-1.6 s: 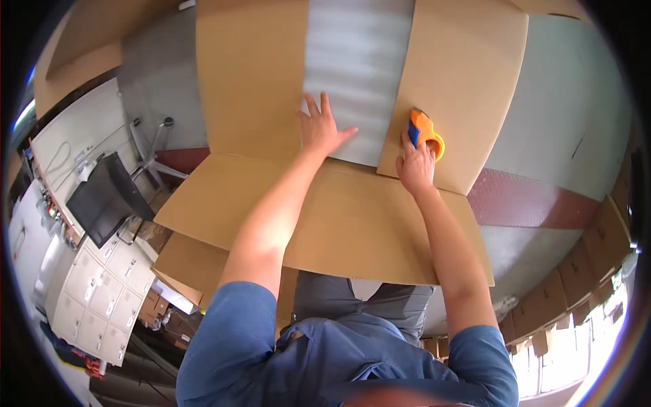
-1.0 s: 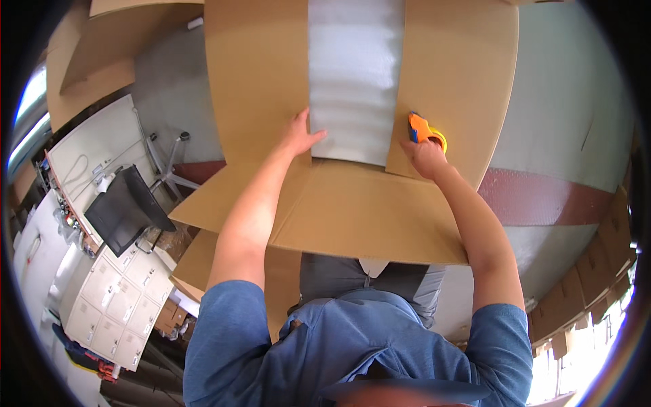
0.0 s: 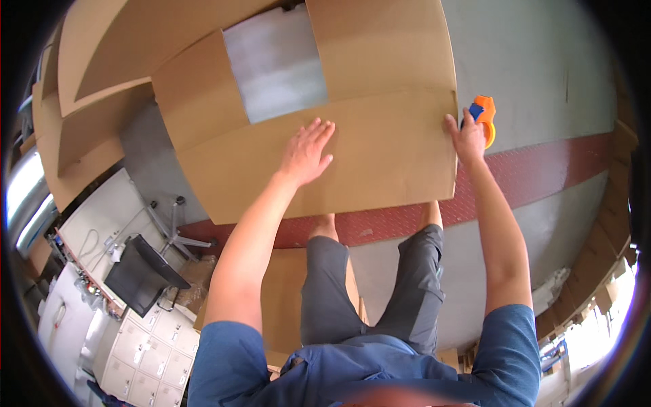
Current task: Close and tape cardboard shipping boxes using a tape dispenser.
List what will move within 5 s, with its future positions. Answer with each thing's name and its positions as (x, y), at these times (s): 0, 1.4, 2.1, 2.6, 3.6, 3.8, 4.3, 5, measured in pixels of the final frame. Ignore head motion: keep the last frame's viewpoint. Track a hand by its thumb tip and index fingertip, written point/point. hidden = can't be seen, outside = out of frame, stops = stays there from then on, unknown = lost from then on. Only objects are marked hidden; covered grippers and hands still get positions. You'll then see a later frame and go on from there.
large brown cardboard box: (305, 107) (312, 116) (309, 128) (321, 126) (332, 116) (323, 126) (307, 119) (281, 121)
orange and blue tape dispenser: (481, 118) (477, 82) (483, 76) (476, 84) (478, 70) (479, 61) (305, 105) (263, 129)
left hand: (325, 155)/(328, 123) (326, 134)/(305, 111) (178, 130)/(167, 151) (173, 136)/(167, 151) (292, 115)/(256, 116) (295, 120)/(259, 118) (225, 128)/(198, 140) (237, 134)/(250, 131)
right hand: (447, 116)/(467, 110) (449, 78)/(452, 88) (473, 73)/(482, 68) (462, 79)/(459, 93) (469, 57)/(462, 70) (468, 68)/(469, 66) (309, 120)/(307, 86) (264, 145)/(273, 120)

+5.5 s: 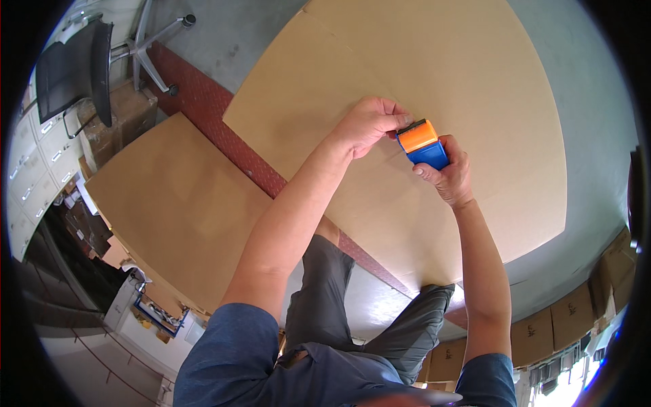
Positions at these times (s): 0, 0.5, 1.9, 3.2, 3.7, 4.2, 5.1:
orange and blue tape dispenser: (422, 146) (422, 150) (371, 83) (466, 265) (470, 266) (482, 268) (449, 321)
left hand: (408, 116)/(411, 121) (411, 123)/(416, 117) outside (471, 223)/(473, 194) (468, 220)/(469, 194) (476, 221)/(473, 192) (433, 308)/(439, 304)
right hand: (412, 169)/(429, 148) (414, 176)/(427, 148) (367, 95)/(392, 98) (464, 276)/(472, 271) (467, 275)/(474, 272) (477, 272)/(482, 274) (451, 333)/(456, 318)

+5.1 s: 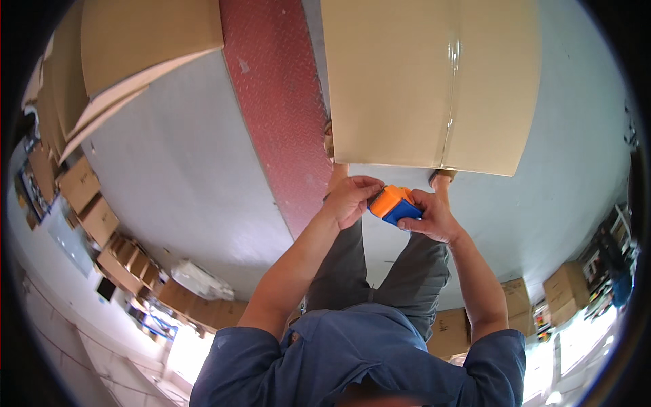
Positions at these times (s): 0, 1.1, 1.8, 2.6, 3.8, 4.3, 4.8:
orange and blue tape dispenser: (396, 206) (453, 181) (509, 173) (482, 186) (391, 203) (397, 181) (451, 180)
left hand: (375, 182)/(381, 182) (309, 150)/(309, 155) (306, 158)/(295, 151) (332, 155)/(324, 151) (351, 185)/(353, 187) (313, 147)/(314, 145) (341, 165)/(341, 160)
right hand: (398, 223)/(403, 208) (455, 194)/(462, 183) (499, 178)/(509, 178) (479, 183)/(481, 189) (394, 221)/(398, 205) (395, 193)/(399, 183) (446, 187)/(456, 183)

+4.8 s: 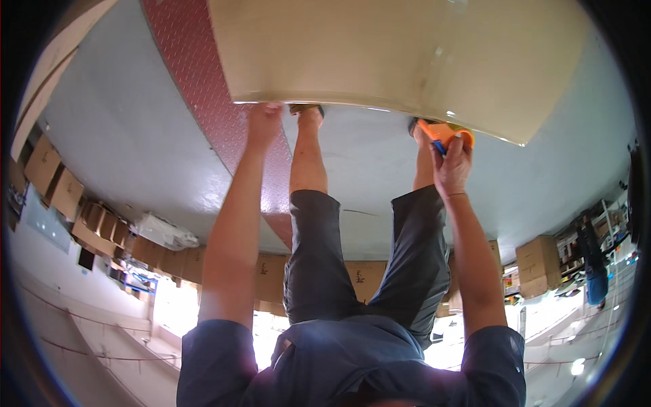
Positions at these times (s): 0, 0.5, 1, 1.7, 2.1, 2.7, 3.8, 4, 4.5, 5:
orange and blue tape dispenser: (445, 135) (500, 156) (545, 120) (422, 162) (408, 136) (404, 110) (534, 144) (523, 140) (527, 135) (484, 166)
left hand: (286, 100)/(289, 94) (392, 132)/(387, 102) (415, 139)/(404, 114) (398, 131)/(407, 131) (236, 82)/(243, 85) (265, 64)/(265, 60) (197, 69)/(209, 70) (194, 71)/(204, 76) (199, 78)/(219, 66) (277, 77)/(304, 61)
right hand: (436, 144)/(451, 142) (490, 163)/(500, 163) (534, 127)/(540, 133) (424, 190)/(427, 162) (410, 154)/(421, 138) (403, 125)/(417, 117) (537, 156)/(540, 154) (518, 142)/(525, 144) (513, 141)/(519, 135) (485, 183)/(488, 175)

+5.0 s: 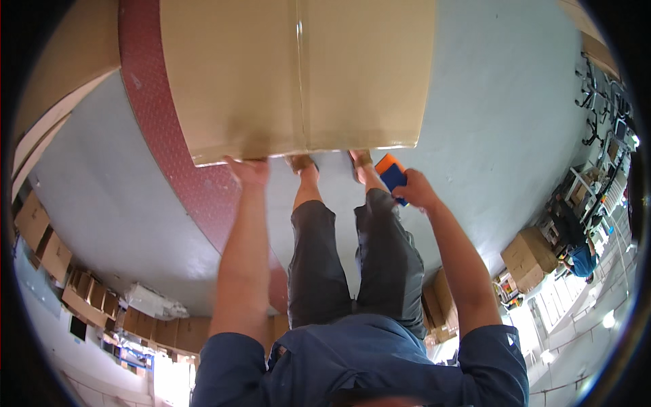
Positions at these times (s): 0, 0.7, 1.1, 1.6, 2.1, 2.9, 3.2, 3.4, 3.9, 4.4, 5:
orange and blue tape dispenser: (393, 177) (457, 131) (512, 100) (473, 39) (445, 21) (489, 33) (462, 34) (448, 52) (473, 23) outside hidden
left hand: (221, 151)/(240, 136) (387, 137)/(403, 149) (479, 83)/(486, 84) (432, 29)/(433, 29) (157, 58)/(152, 63) (143, 58)/(148, 65) (160, 39)/(159, 61) (143, 44)/(144, 63) (452, 33)/(417, 15) outside unknown
right hand: (397, 190)/(400, 183) (466, 144)/(460, 139) (523, 114)/(515, 103) (492, 55)/(485, 43) (455, 24)/(448, 22) (496, 37)/(492, 34) (457, 34)/(462, 36) (436, 49)/(448, 49) (474, 27)/(479, 30) unknown

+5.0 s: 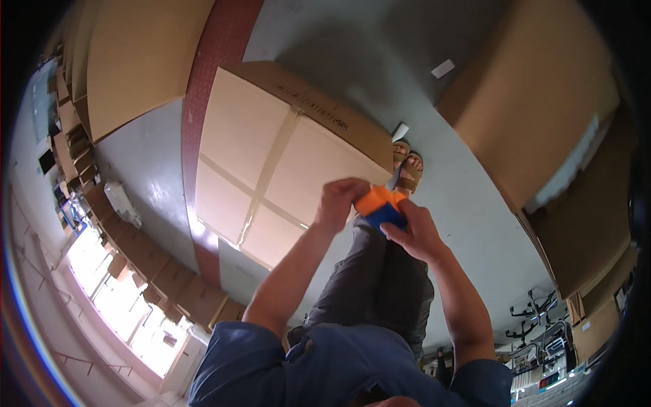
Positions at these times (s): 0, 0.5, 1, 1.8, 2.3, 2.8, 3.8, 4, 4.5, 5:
orange and blue tape dispenser: (381, 208) (373, 182) (379, 188) (417, 198) (427, 207) (429, 213) (429, 193) (425, 189) (398, 169) (391, 145)
left hand: (360, 183)/(368, 183) (206, 68)/(205, 70) (192, 64)/(192, 64) (212, 75)/(213, 74) (224, 67)/(220, 70) (244, 69)/(239, 66) (389, 167)/(381, 161) (395, 161)/(392, 159) (383, 145)/(389, 148) (210, 55)/(210, 56)
right hand: (385, 227)/(394, 215) (374, 194)/(382, 189) (382, 198)/(386, 191) (410, 203)/(422, 203) (423, 210)/(433, 210) (427, 217)/(433, 219) (428, 202)/(430, 199) (424, 199)/(426, 193) (399, 182)/(403, 170) (394, 135)/(393, 145)

